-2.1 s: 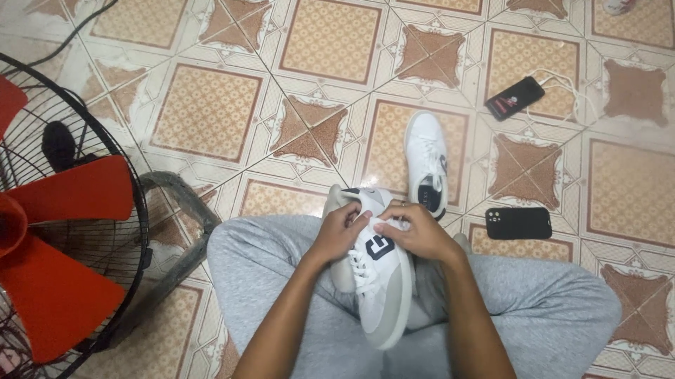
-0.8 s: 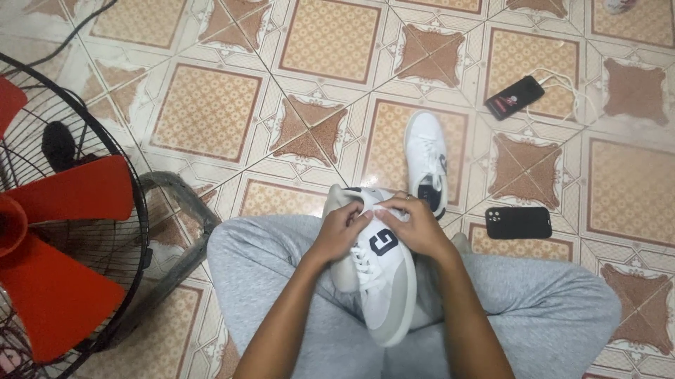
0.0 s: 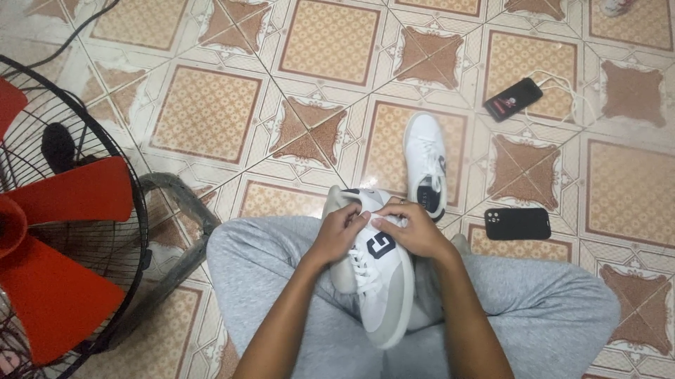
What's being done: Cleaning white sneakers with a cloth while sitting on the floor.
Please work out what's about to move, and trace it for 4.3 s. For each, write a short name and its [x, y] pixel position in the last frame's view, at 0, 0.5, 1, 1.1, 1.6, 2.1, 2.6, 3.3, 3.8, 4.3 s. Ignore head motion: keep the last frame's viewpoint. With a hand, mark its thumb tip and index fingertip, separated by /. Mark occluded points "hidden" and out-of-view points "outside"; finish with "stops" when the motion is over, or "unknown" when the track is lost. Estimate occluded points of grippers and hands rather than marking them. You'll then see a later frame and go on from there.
right hand: [371, 224]/[367, 218] [372, 226]/[371, 223] [369, 218]/[367, 211] [370, 218]/[368, 210] [370, 215]/[368, 206] [373, 211]/[371, 204] [378, 211]/[375, 210] [382, 231]/[380, 228] [382, 217]/[378, 214] [380, 210]/[377, 207]

